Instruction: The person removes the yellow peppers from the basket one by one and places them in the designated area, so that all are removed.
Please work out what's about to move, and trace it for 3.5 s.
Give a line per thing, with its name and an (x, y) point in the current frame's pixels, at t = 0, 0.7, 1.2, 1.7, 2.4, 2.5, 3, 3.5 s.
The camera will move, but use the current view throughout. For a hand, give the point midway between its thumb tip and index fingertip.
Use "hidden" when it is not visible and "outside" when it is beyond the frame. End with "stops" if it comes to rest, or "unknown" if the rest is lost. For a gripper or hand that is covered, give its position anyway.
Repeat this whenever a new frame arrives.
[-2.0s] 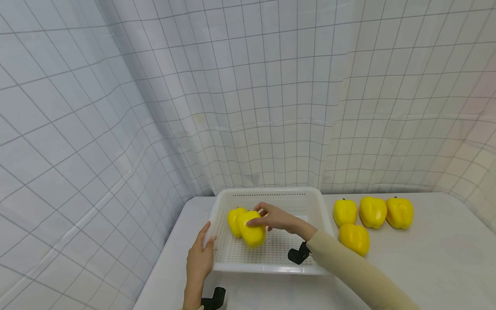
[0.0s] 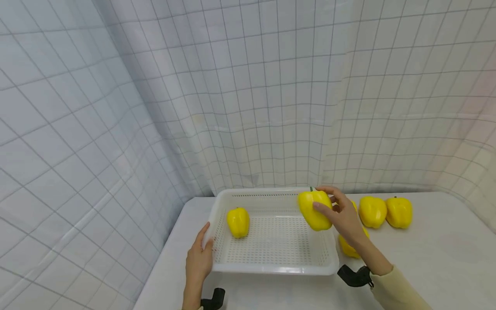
large yellow bell pepper: (315, 210) (347, 214) (371, 217) (379, 223) (384, 233) (384, 234) (383, 239) (382, 240)
right hand: (305, 196) (343, 204) (364, 205) (375, 214) (381, 224) (382, 224) (381, 228) (379, 229)

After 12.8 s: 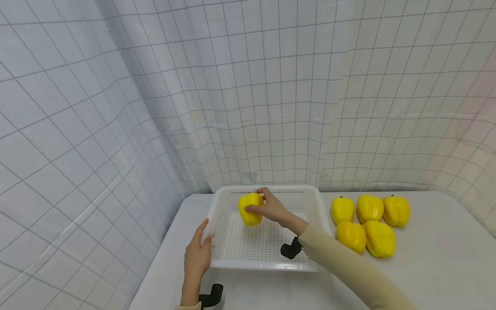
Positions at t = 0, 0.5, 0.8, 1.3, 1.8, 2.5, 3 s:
yellow bell pepper: (251, 208) (265, 199) (285, 197) (321, 200) (361, 205) (400, 219) (410, 229)
right hand: (239, 202) (254, 190) (273, 186) (313, 190) (353, 194) (396, 208) (405, 218)

